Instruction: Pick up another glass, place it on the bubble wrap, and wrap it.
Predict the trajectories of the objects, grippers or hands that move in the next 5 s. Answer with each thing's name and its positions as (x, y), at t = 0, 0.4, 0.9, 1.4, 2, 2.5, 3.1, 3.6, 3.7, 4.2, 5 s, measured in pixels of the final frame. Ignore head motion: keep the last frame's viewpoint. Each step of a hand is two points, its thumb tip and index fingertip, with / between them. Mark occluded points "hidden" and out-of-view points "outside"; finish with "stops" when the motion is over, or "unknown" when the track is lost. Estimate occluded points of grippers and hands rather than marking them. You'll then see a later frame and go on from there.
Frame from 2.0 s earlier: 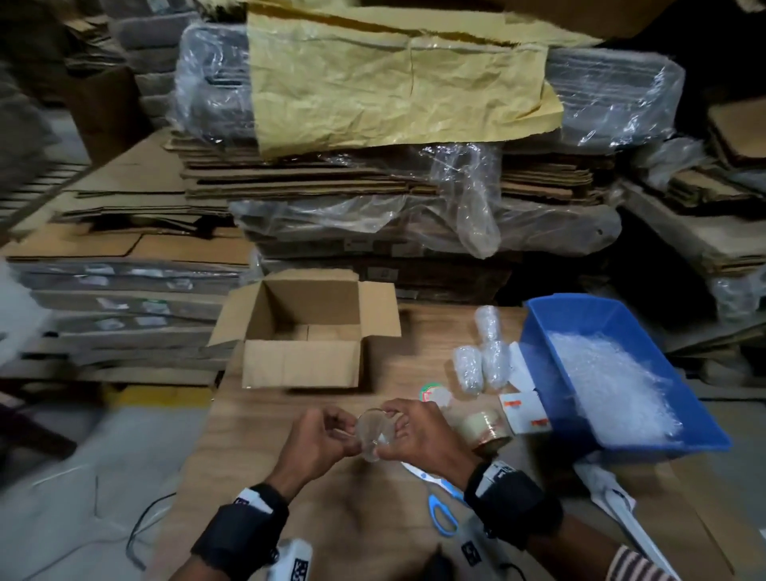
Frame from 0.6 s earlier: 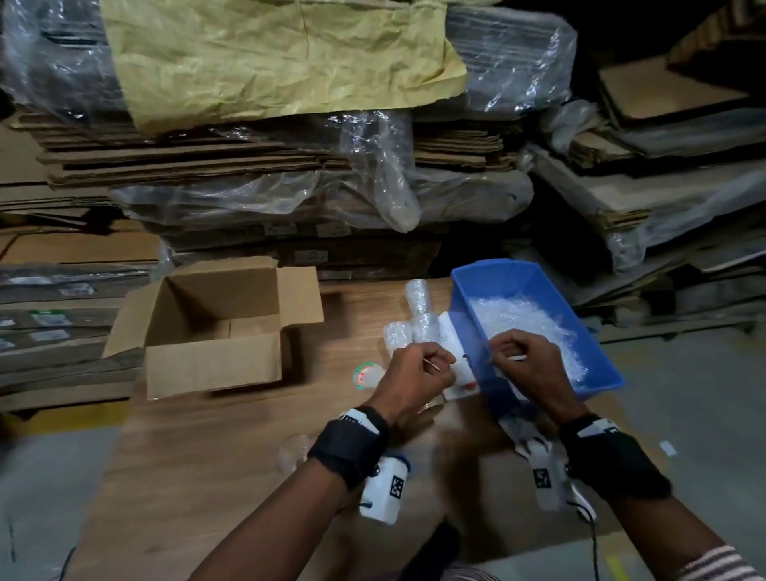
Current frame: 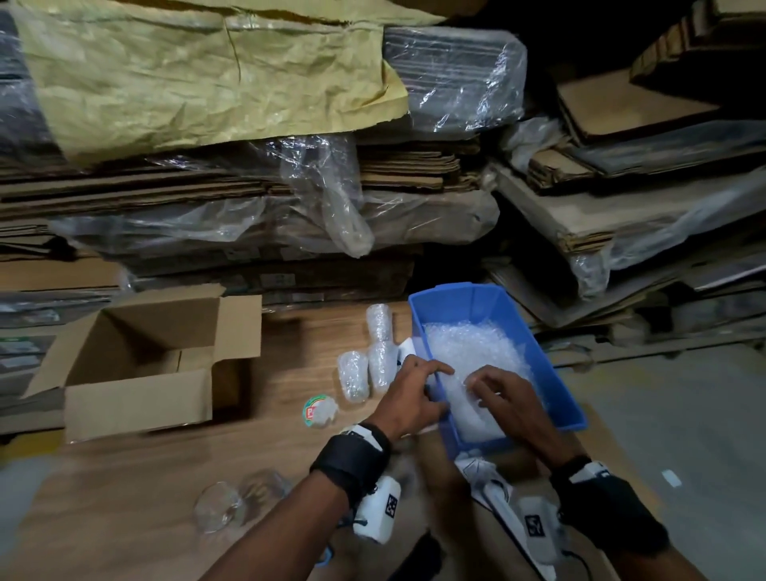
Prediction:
bubble wrap sheet: hidden (488, 375) (484, 380) (492, 386) (536, 339) (500, 357) (385, 375) (286, 383) (292, 383) (288, 377) (308, 363)
left hand: (448, 403)/(451, 374) (469, 369)/(465, 349) (476, 370)/(486, 363) (481, 396)/(496, 396) (501, 408)/(495, 375) (502, 336)/(473, 287) (380, 353)/(360, 358) (232, 351)/(236, 350) (219, 355)/(226, 352) (226, 381)/(218, 343) (219, 368)/(235, 373)
right hand: (472, 380)/(470, 391) (504, 334)/(502, 350) (478, 387)/(481, 402) (497, 373)/(483, 368) (549, 337)/(567, 325) (515, 331)/(519, 337) (430, 388)/(453, 372) (382, 390)/(389, 380) (378, 373)/(381, 361) (366, 373)/(370, 349) (410, 330)/(389, 342)

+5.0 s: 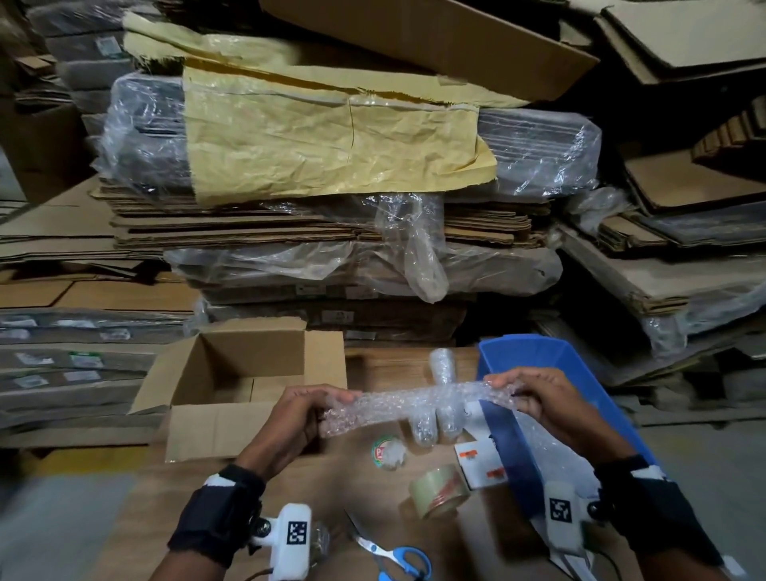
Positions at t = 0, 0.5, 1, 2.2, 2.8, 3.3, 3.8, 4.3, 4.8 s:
clear drinking glass: (316, 541) (316, 541) (316, 541) (316, 541) (316, 541) (290, 561) (289, 554) (304, 545) (298, 551)
bubble wrap sheet: (416, 404) (422, 428) (423, 444) (358, 444) (327, 495) (304, 545) (296, 544) (302, 542) (288, 547)
left hand: (331, 401)/(353, 407) (362, 451)/(374, 410) (384, 511)/(423, 434) (353, 470)/(342, 422) (304, 497)/(303, 480) (300, 555)/(309, 529) (301, 578)/(304, 531) (303, 579)/(311, 514) (305, 576)/(312, 518)
right hand: (510, 379)/(495, 390) (484, 394)/(487, 361) (458, 392)/(457, 363) (354, 434)/(373, 450) (347, 486)/(312, 467) (306, 532)/(308, 529) (295, 552)/(292, 514) (319, 560)/(303, 540) (304, 558)/(285, 538)

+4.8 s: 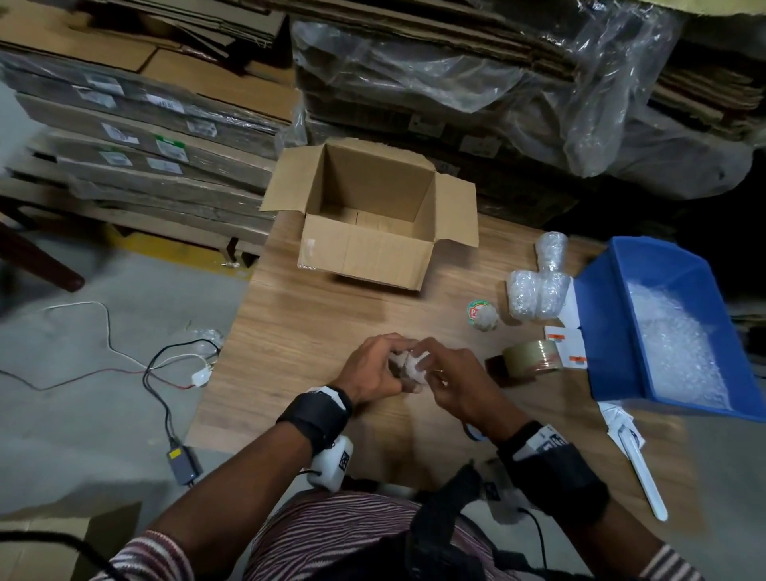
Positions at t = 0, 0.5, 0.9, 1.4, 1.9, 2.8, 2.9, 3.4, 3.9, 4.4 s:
clear drinking glass: (409, 370) (417, 366) (420, 364) (423, 364) (423, 354) (432, 332) stops
bubble wrap sheet: (414, 365) (422, 363) (424, 360) (425, 365) (425, 355) (431, 332) stops
bubble wrap sheet: hidden hidden hidden hidden hidden hidden hidden (667, 341) (714, 342) (715, 340)
left hand: (422, 390)/(425, 349) (422, 393)/(425, 348) (422, 391)/(428, 348) (424, 392)/(435, 346) (425, 381)/(424, 336) (540, 324)/(548, 299) (593, 325)/(603, 304) (657, 355)/(659, 332) (722, 308)/(717, 305) (742, 285)/(722, 290)
right hand: (429, 378)/(415, 358) (415, 374)/(430, 340) (410, 364)/(433, 348) (436, 376)/(440, 351) (436, 363)/(438, 348) (577, 332)/(572, 322) (636, 330)/(635, 321) (652, 358)/(661, 351) outside (750, 329)/outside

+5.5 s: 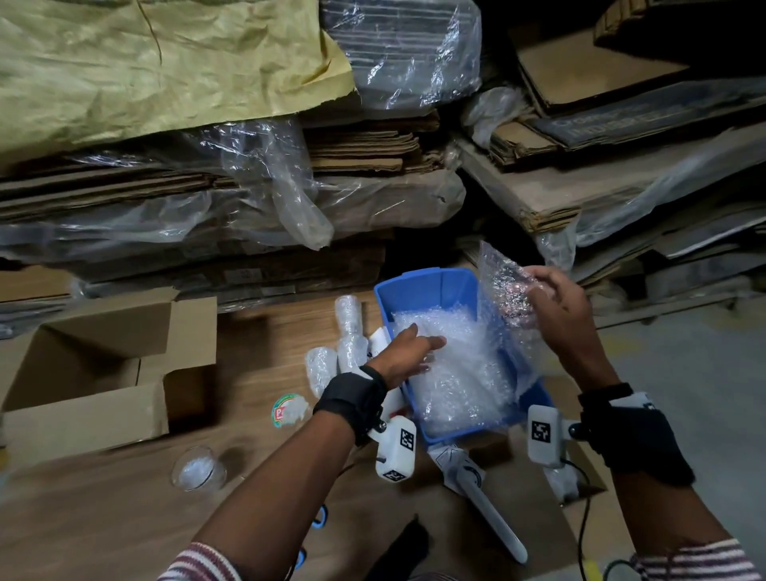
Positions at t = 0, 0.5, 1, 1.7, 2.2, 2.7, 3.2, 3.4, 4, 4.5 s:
clear drinking glass: (199, 471) (199, 471) (199, 471) (199, 471) (199, 471) (199, 471) (135, 521) (109, 533) (127, 540) (95, 538)
bubble wrap sheet: (196, 471) (196, 471) (196, 471) (196, 471) (196, 471) (196, 471) (137, 508) (111, 524) (125, 534) hidden
bubble wrap sheet: (510, 314) (446, 366) (317, 408) (108, 534) outside outside outside outside outside (80, 568)
left hand: (445, 339)/(420, 327) (420, 345)/(431, 309) (265, 394)/(254, 386) outside outside outside/(68, 557) (126, 580)/(123, 522) outside/(109, 525) outside/(98, 532) outside/(95, 552)
right hand: (533, 289)/(522, 273) (432, 329)/(415, 325) (383, 361)/(371, 346) (138, 474)/(130, 466) (124, 515)/(99, 496) (199, 498)/(201, 431) (98, 535)/(140, 502) (78, 549)/(125, 520) (117, 568)/(140, 507) (86, 570)/(95, 489)

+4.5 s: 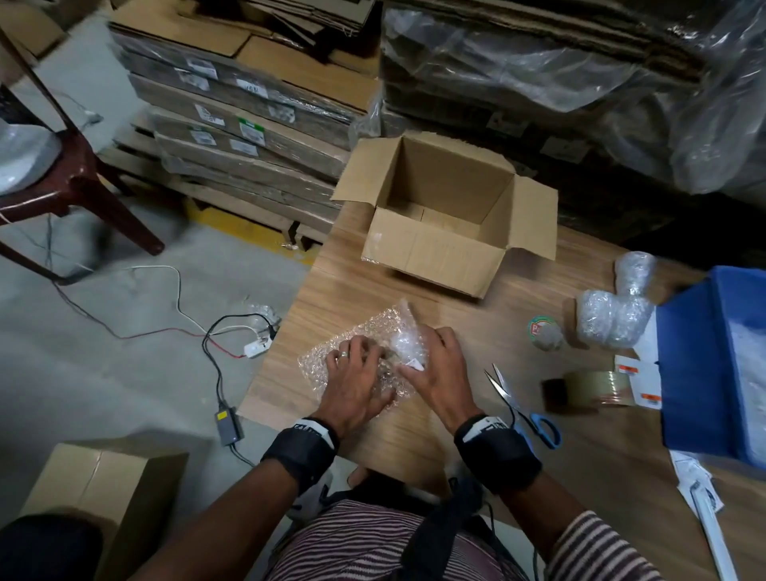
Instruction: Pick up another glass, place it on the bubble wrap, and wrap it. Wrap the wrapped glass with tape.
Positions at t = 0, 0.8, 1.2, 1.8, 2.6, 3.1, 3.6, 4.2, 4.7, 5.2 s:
clear drinking glass: (408, 349) (382, 361) (369, 353) (356, 364) (427, 332) (496, 338) (535, 353) (559, 306) (556, 306) (559, 312)
bubble wrap sheet: (369, 357) (358, 360) (355, 352) (357, 361) (426, 327) (490, 333) (527, 347) (547, 303) (543, 303) (545, 309)
left hand: (397, 390)/(387, 354) (359, 401)/(355, 368) (359, 405)/(344, 379) (353, 388)/(309, 343) (437, 357)/(427, 302) (508, 357)/(510, 298) (548, 365)/(556, 314) (563, 293)/(544, 278) (560, 291)/(552, 294) (577, 313)/(553, 294)
right hand: (394, 367)/(416, 310) (366, 378)/(389, 352) (352, 376)/(384, 337) (355, 388)/(364, 361) (448, 311)/(425, 321) (520, 324)/(505, 306) (540, 320)/(539, 325) (562, 351)/(591, 330) (589, 341)/(591, 330) (569, 358)/(592, 354)

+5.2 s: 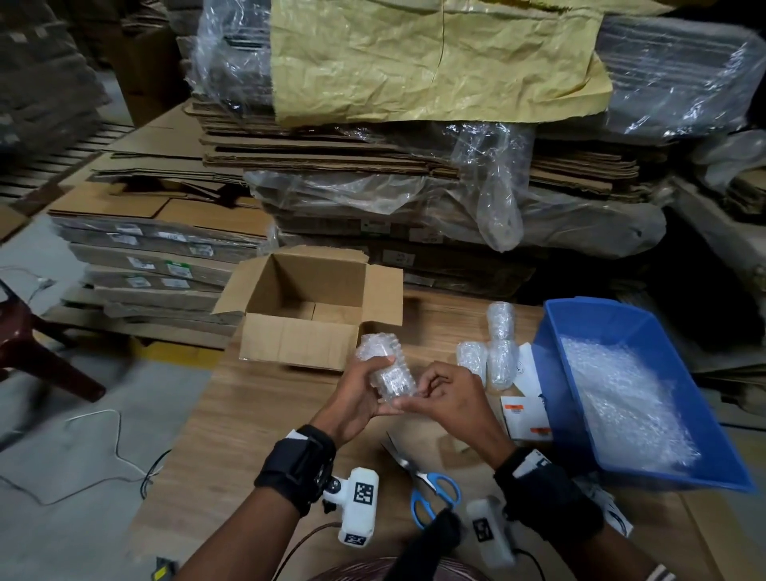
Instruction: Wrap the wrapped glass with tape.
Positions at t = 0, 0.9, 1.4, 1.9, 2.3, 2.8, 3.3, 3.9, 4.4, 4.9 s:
clear drinking glass: (387, 368) (398, 430) (383, 421) (390, 423) (405, 433) (407, 429) (391, 411) (412, 441) (417, 453) (410, 471)
bubble wrap sheet: (387, 368) (398, 430) (383, 421) (390, 423) (405, 433) (407, 429) (391, 408) (412, 441) (417, 453) (408, 472)
roll of clear packing tape: hidden (474, 440) (448, 389) (428, 396) (433, 401) (434, 396) (484, 434) (469, 462) (473, 472) (473, 472)
left hand: (399, 365)/(392, 354) (406, 432)/(398, 405) (402, 393)/(411, 398) (421, 420)/(413, 399) (432, 451)/(434, 413) (430, 449)/(426, 411) (398, 432)/(399, 394) (425, 476)/(420, 404) (424, 482)/(431, 405) (440, 433)/(432, 430)
right hand: (398, 406)/(419, 398) (467, 462)/(480, 432) (443, 420)/(472, 417) (463, 405)/(459, 401) (439, 404)/(447, 392) (445, 392)/(452, 396) (479, 415)/(475, 413) (432, 422)/(426, 417) (419, 422)/(418, 421) (424, 419)/(440, 433)

